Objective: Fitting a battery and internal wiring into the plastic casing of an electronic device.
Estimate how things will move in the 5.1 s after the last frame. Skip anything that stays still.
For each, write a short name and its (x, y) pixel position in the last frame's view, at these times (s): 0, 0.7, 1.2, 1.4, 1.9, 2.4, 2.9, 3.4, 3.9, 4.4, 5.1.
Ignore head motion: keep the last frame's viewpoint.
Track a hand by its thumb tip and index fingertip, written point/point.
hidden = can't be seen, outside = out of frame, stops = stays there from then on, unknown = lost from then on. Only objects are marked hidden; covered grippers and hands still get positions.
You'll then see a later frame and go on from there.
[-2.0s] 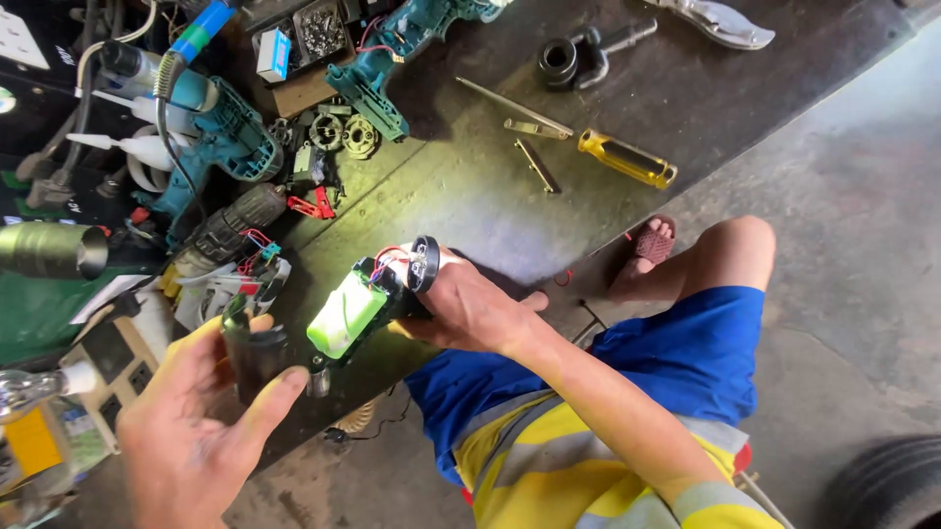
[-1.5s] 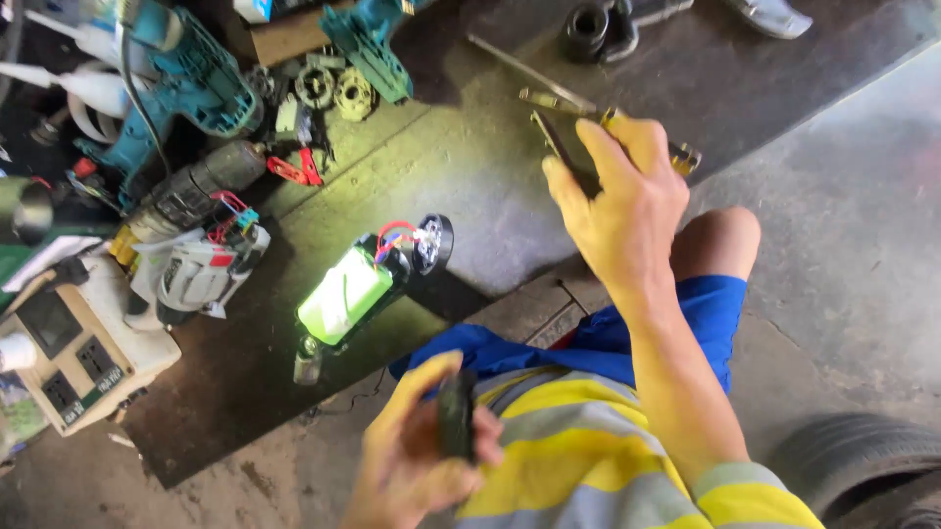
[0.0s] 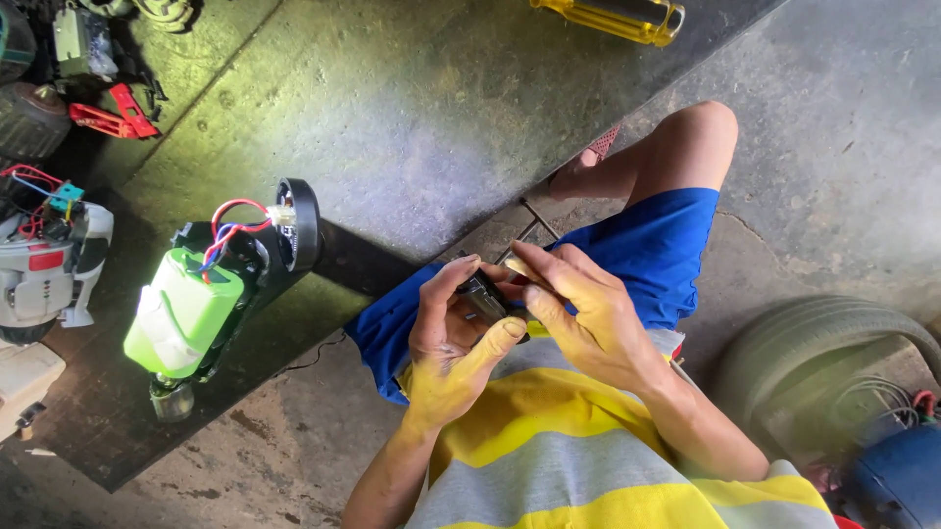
black curved casing half: (487, 300) (481, 310) (493, 319) (493, 314) (488, 305) (484, 312) (498, 286) (555, 316) (523, 368) (580, 329) (569, 371)
thin gold trim strip: (519, 269) (503, 314) (507, 330) (508, 325) (498, 321) (482, 346) (513, 298) hidden hidden hidden hidden
dirty beige rag: hidden hidden hidden hidden hidden hidden hidden (668, 158) (539, 277) (545, 280) (542, 239)
left hand: (518, 327)/(472, 262) (502, 342)/(465, 267) (491, 332)/(476, 261) (496, 331)/(481, 261) (505, 324)/(474, 256) (489, 331)/(464, 263) (522, 309)/(495, 234) (556, 344)/(557, 242) (573, 335)/(578, 252) (572, 352)/(567, 284) (567, 341)/(583, 322)
right hand: (533, 288)/(513, 246) (517, 331)/(506, 310) (519, 338)/(508, 318) (517, 334)/(509, 314) (506, 330)/(499, 317) (524, 313)/(520, 302) (567, 78)/(579, 60) (691, 138)/(677, 162) (547, 313)/(526, 293) (547, 279)/(530, 274) (557, 200)/(553, 194)

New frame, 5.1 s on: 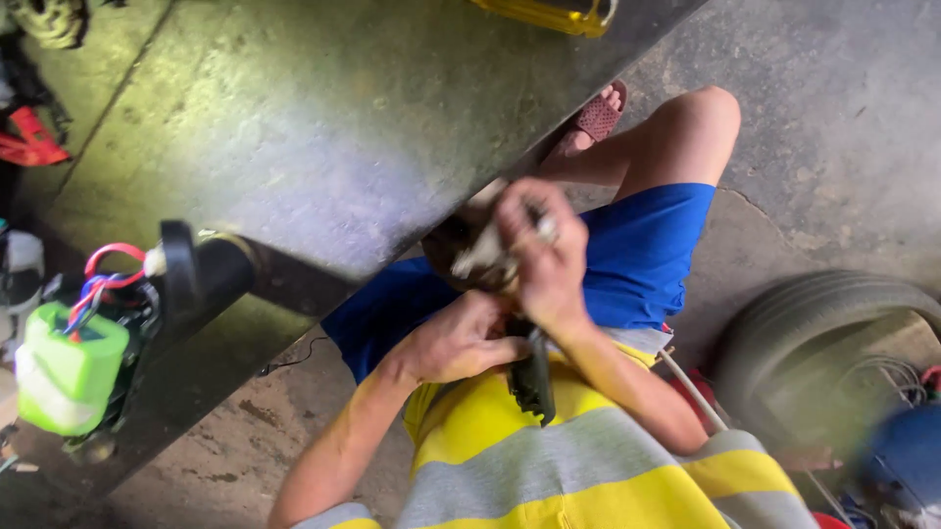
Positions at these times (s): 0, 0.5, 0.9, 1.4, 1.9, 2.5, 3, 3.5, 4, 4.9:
black curved casing half: (532, 376) (456, 334) (441, 320) (422, 343) (407, 333) (372, 323) (407, 299) (422, 302) (436, 276) (424, 145)
thin gold trim strip: hidden hidden hidden hidden hidden hidden hidden (387, 314) (393, 279) (296, 151)
thin gold trim strip: outside outside outside outside (382, 147) (465, 248) (500, 250) (513, 278) (522, 250) (488, 169)
dirty beige rag: (493, 242) (705, 11) hidden hidden hidden hidden hidden hidden hidden hidden
left hand: (529, 345)/(547, 323) (444, 313)/(464, 292) (429, 299)/(429, 264) (407, 322)/(417, 292) (391, 334)/(406, 281) (404, 339)/(344, 270) (435, 325)/(367, 239) (429, 336)/(374, 226) (418, 327)/(392, 207) (325, 192)/(269, 113)
right hand: (505, 199)/(503, 192) outside outside (315, 37)/outside (318, 161)/(306, 150) (420, 288)/(418, 306) (470, 279)/(462, 286) (458, 305)/(453, 246) (483, 279)/(466, 197) (474, 151)/(472, 50)

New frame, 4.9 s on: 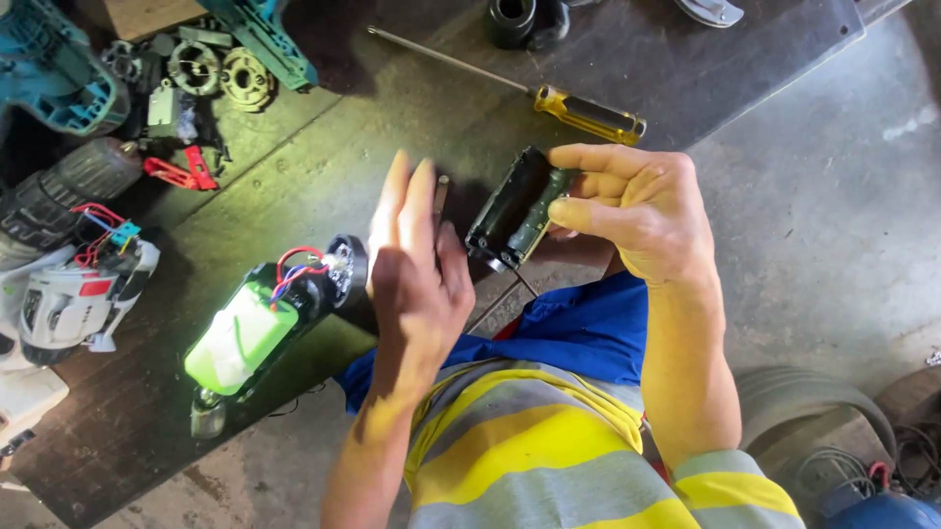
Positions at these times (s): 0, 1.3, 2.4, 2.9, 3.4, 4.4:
black curved casing half: (518, 209) (519, 210) (488, 324) (430, 389) (412, 430) (454, 464)
thin gold trim strip: (440, 200) (500, 183) (473, 305) (436, 350) (392, 407) hidden
thin gold trim strip: (538, 235) (507, 254) (510, 350) (484, 389) (455, 432) (440, 478)
left hand: (445, 231)/(437, 174) (477, 211)/(487, 193) (516, 406)/(422, 307) (455, 464)/(384, 396) (431, 483)/(367, 432) (414, 488)/(496, 393)
right hand: (555, 215)/(559, 154) (540, 229)/(543, 184) (529, 338)/(549, 273) (486, 389)/(494, 330) (468, 430)/(456, 317) (477, 490)/(419, 463)

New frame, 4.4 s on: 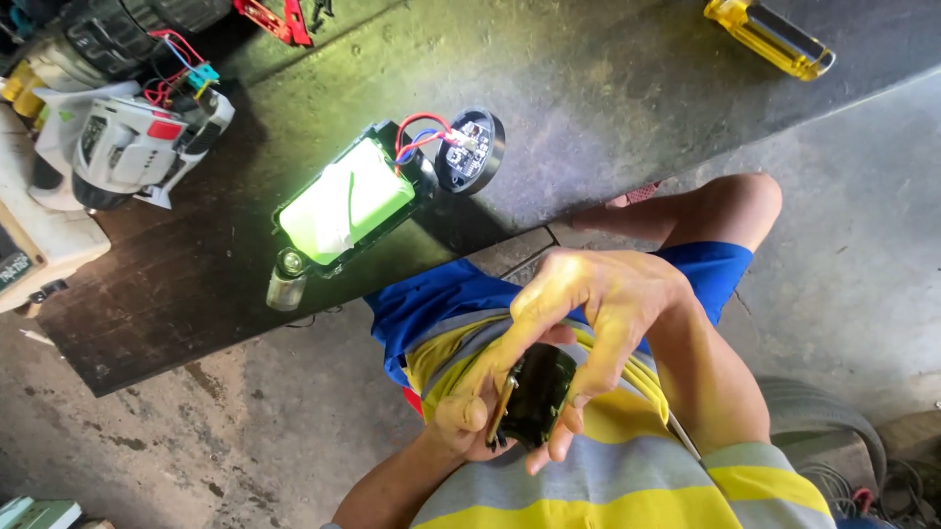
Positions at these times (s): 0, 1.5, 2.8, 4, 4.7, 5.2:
black device body with green battery: (350, 200) (350, 200) (351, 174) (386, 195) (391, 202) (395, 210)
black curved casing half: (532, 394) (125, 470) (309, 166) (357, 191) (366, 206) (353, 212)
round black end cap with circuit board: (469, 151) (469, 151) (425, 109) (460, 130) (450, 111) (353, 79)
thin gold trim strip: (501, 408) hidden (378, 181) (409, 214) (421, 229) (405, 212)
left hand: (482, 411)/(573, 335) (229, 486)/(82, 448) (371, 192)/(267, 128) (371, 236)/(305, 174) (391, 225)/(389, 175) (370, 213)/(372, 184)
right hand: (574, 421)/(502, 385) (441, 236)/(478, 207) (394, 209)/(412, 155) (395, 212)/(413, 130) (391, 215)/(420, 155) (423, 211)/(442, 156)

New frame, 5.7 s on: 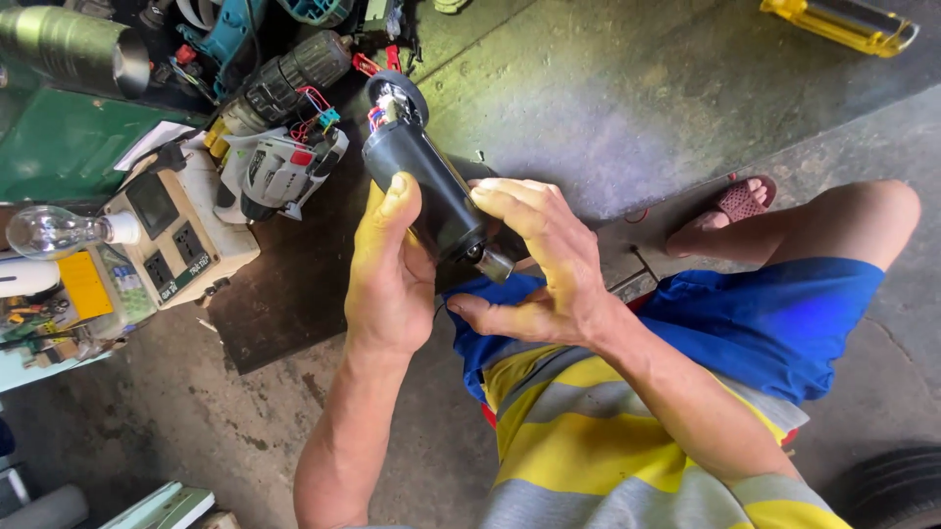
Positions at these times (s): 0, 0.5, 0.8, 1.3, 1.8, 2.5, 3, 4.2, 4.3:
black device body with green battery: (438, 213) (425, 207) (426, 206) (420, 199) (433, 189) (428, 201) (427, 195) (483, 160) (482, 159)
black curved casing half: (426, 191) (429, 186) (429, 189) (398, 199) (405, 186) (406, 199) (402, 194) (454, 167) (451, 164)
round black end cap with circuit board: (396, 100) (371, 108) (372, 111) (478, 128) (491, 128) (499, 149) (504, 219) (591, 139) (592, 133)
thin gold trim strip: (450, 170) (441, 189) (435, 199) (427, 216) (437, 209) (436, 219) hidden hidden hidden
left hand: (404, 185)/(426, 151) (406, 184)/(414, 141) (411, 190)/(419, 167) (396, 196)/(431, 166) (413, 236)/(339, 147) (435, 225)/(399, 185) (410, 224)/(393, 179) (492, 169)/(437, 156) (496, 173)/(431, 158)
right hand: (450, 303)/(484, 198) (439, 272)/(477, 179) (445, 277)/(472, 181) (420, 365)/(422, 264) (514, 272)/(517, 261) (532, 256)/(530, 241) (528, 271)/(548, 209) (542, 209)/(521, 161) (542, 207)/(518, 159)

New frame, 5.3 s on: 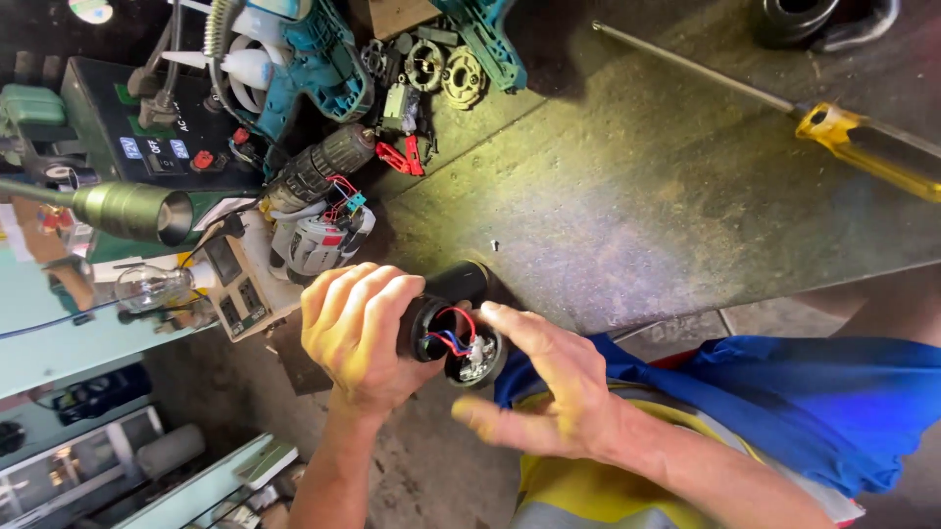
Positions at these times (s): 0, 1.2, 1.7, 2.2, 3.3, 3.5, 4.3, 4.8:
black device body with green battery: (429, 316) (416, 330) (413, 331) (403, 337) (546, 440) (557, 433) (571, 420) (573, 415)
black curved casing half: (412, 326) (410, 324) (412, 325) (404, 330) (534, 439) (545, 432) (559, 418) (564, 414)
round black end cap with circuit board: (476, 357) (478, 318) (475, 313) (482, 302) (594, 445) (603, 439) (630, 424) (615, 423)
left hand: (452, 329)/(417, 285) (442, 324)/(406, 288) (436, 327)/(392, 297) (438, 333)/(392, 297) (583, 468)/(554, 411) (593, 464)/(563, 410) (606, 443)/(585, 397) (606, 431)/(587, 389)
right hand: (459, 405)/(495, 310) (478, 364)/(472, 286) (472, 363)/(470, 286) (480, 352)/(472, 267) (604, 481)/(595, 420) (611, 474)/(600, 412) (633, 468)/(615, 390) (619, 398)/(621, 426)

